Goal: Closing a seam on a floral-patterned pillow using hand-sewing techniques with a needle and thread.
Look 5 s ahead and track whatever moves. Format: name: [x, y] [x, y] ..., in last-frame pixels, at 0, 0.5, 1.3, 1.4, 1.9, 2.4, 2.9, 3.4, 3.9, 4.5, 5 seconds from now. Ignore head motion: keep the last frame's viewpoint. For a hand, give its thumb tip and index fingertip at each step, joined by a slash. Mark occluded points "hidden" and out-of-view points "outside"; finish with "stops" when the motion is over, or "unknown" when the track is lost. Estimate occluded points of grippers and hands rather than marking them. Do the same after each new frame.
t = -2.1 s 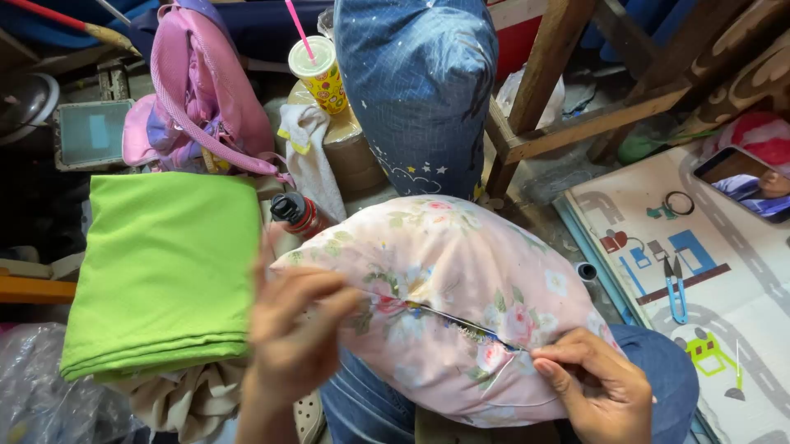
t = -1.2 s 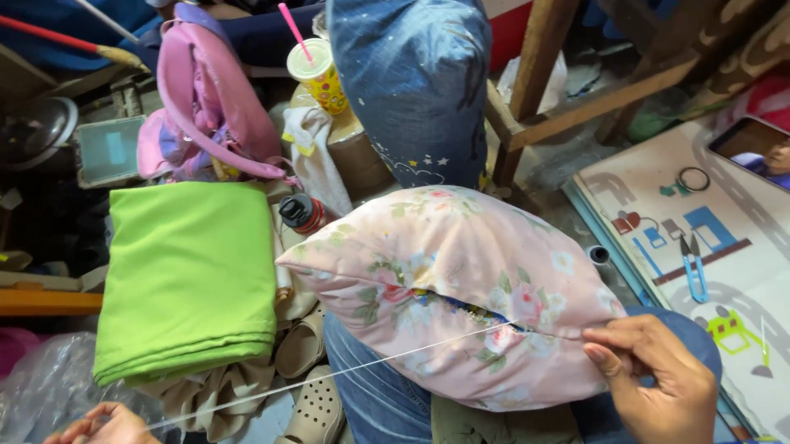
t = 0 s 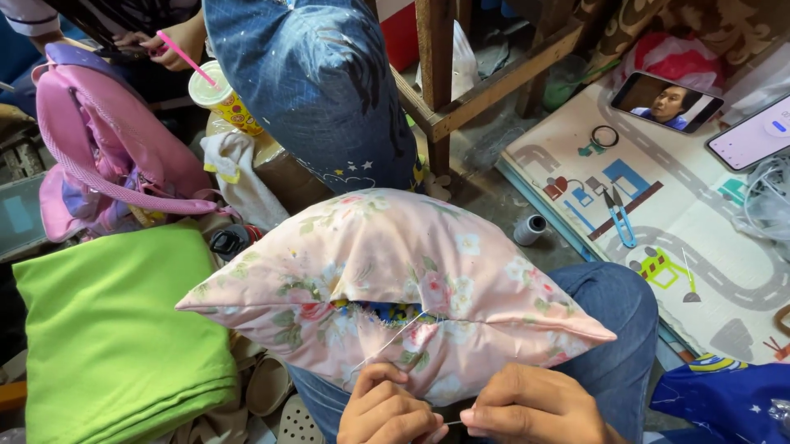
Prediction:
sewing needle with white thread: [453, 423] [529, 385] [484, 326] [483, 327] [483, 331] [478, 328] [472, 330] [468, 329] [463, 333] [454, 329] [449, 325]
left hand: [452, 418]/[436, 421] [412, 352]/[391, 324] [382, 338]/[381, 336] [380, 343]/[379, 345] [431, 348]/[420, 310] [421, 327]/[418, 328] [419, 332]/[413, 332] [421, 332]/[417, 331] [427, 338]/[423, 334] [425, 338]/[432, 334] [428, 332]/[435, 330]
right hand: [479, 434]/[468, 420] [531, 378]/[537, 374] [504, 335]/[501, 329] [504, 335]/[501, 330] [502, 339]/[503, 333] [496, 336]/[498, 329] [490, 338]/[493, 331] [486, 338]/[488, 328] [483, 342]/[478, 334] [476, 341]/[468, 336] [449, 351]/[467, 329]

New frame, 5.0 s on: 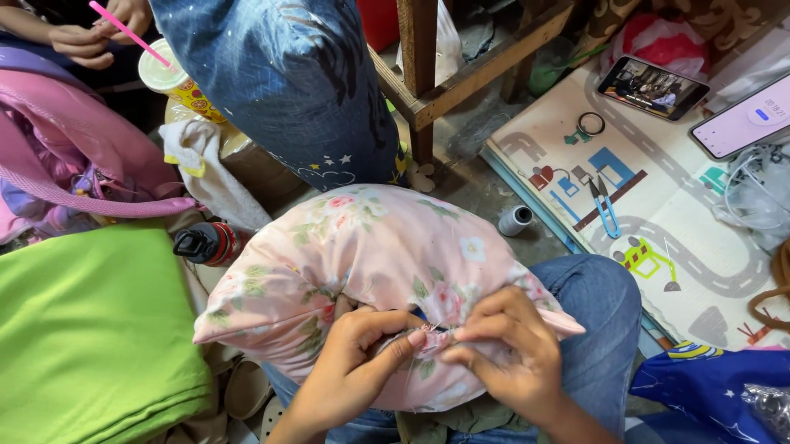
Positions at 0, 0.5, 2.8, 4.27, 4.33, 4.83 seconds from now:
pink floral pillow: [380, 294] [403, 299] [381, 315] [366, 320] [368, 319] [346, 333]
sewing needle with white thread: [439, 333] [439, 342] [613, 311] [579, 347] [583, 347] [555, 356]
left hand: [418, 343]/[425, 338] [424, 343]/[420, 364] [411, 339]/[403, 336] [367, 319]/[357, 329] [368, 319]/[357, 330] [338, 344]/[331, 338]
right hand: [440, 360]/[459, 337] [404, 384]/[410, 381] [749, 369]/[732, 367] [737, 339]/[739, 363] [725, 335]/[728, 358] unknown

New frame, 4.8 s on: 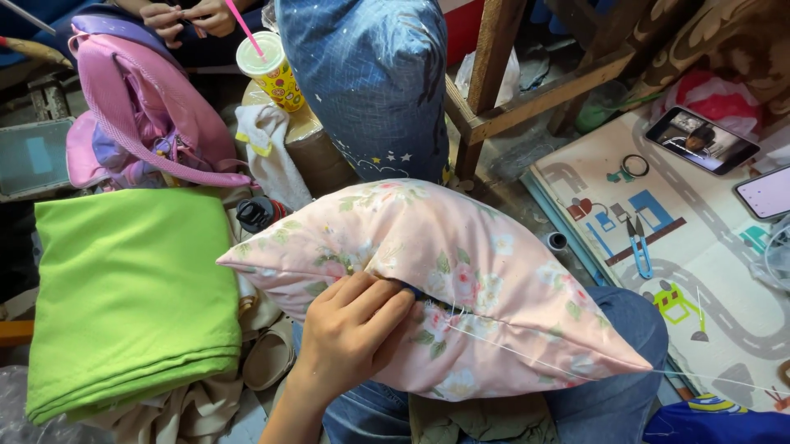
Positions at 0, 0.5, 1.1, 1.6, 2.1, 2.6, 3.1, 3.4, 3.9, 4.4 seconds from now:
pink floral pillow: [432, 291] [446, 289] [451, 276] [450, 283] [435, 281] [458, 281] [478, 272] [469, 280] [479, 282] [463, 281]
sewing needle with white thread: [590, 373] [542, 359] [533, 305] [546, 287] [572, 275] [551, 325] [525, 388] [483, 364] [471, 350] [474, 340]
left hand: [417, 303]/[413, 295] [369, 253]/[366, 235] [391, 272]/[377, 252] [410, 276]/[371, 287] [563, 279]/[571, 268] [524, 343]/[539, 317] [531, 380]/[520, 382] [478, 354]/[473, 358] [460, 343]/[461, 346] [461, 331]/[462, 327]

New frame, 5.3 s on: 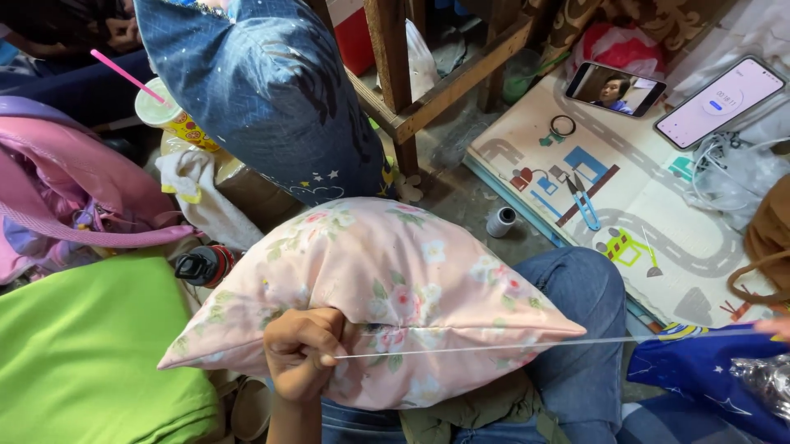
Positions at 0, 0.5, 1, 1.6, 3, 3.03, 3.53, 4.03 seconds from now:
pink floral pillow: [373, 305] [376, 307] [364, 324] [364, 324] [352, 310] stops
sewing needle with white thread: [352, 356] [358, 373] [409, 425] [428, 335] [437, 334] [437, 334] [434, 335] [428, 342]
left hand: [338, 356]/[335, 362] [343, 374]/[342, 375] outside/[380, 437] [362, 349]/[364, 308] [388, 342]/[379, 344] [388, 342]/[379, 344] [385, 346]/[376, 345] [377, 340]/[374, 347]

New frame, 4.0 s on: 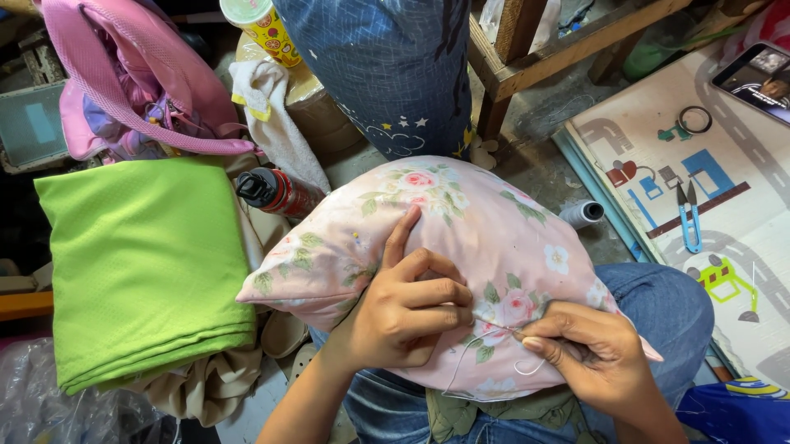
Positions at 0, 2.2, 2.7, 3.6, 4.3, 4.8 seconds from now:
pink floral pillow: [444, 277] [451, 283] [447, 291] [465, 306] [447, 281] [448, 276]
sewing needle with white thread: [504, 328] hidden [370, 335] [561, 349] [538, 325] [529, 331]
right hand: [527, 348]/[523, 342] [584, 319]/[591, 324] [587, 327]/[597, 323] [550, 362]/[551, 352] [542, 337]/[554, 332] [540, 341]/[553, 337]

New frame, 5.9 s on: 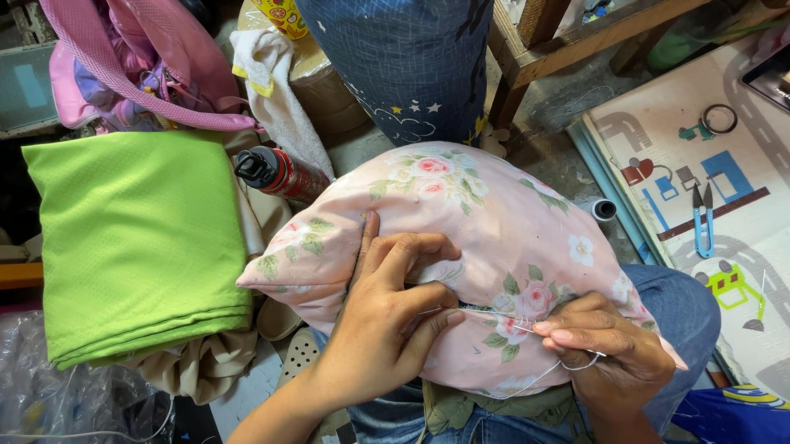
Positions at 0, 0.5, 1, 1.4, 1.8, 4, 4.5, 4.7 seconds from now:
sewing needle with white thread: [532, 329] [527, 328] [520, 322] [513, 320] [507, 316] hidden hidden hidden
right hand: [544, 344]/[558, 339] [532, 347]/[539, 328] [540, 348]/[533, 330] [538, 342]/[533, 326] [537, 343]/[529, 327] [642, 338]/[674, 333] [663, 312]/[676, 323] [678, 327]/[693, 331]

